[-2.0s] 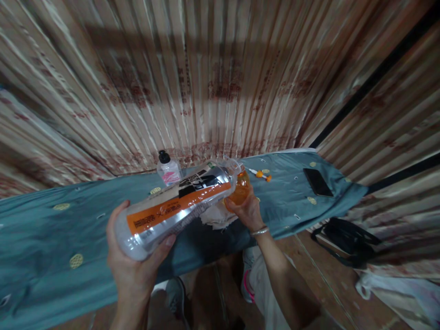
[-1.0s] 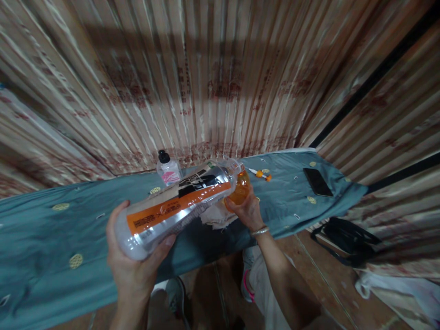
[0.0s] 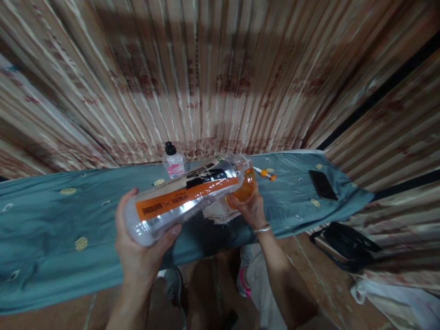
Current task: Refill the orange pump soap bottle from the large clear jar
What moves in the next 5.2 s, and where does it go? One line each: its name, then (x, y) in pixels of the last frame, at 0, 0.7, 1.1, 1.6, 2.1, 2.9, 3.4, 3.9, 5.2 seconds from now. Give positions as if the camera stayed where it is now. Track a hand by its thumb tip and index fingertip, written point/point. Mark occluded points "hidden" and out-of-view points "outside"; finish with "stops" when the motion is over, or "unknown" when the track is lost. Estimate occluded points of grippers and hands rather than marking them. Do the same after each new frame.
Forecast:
large clear bottle with silver and orange label: (184, 198) (191, 195) (193, 195) (194, 194) (190, 193) (178, 198) (173, 199) (174, 196) (172, 189)
orange soap bottle: (243, 186) (245, 188) (246, 188) (245, 182) (242, 181) (238, 183) stops
left hand: (177, 223)/(134, 191) (186, 222)/(143, 189) (187, 220)/(146, 190) (181, 218)/(147, 192) (177, 215)/(147, 192) (164, 222)/(128, 197) (159, 225)/(117, 197) (159, 220)/(121, 191) (158, 211)/(124, 180)

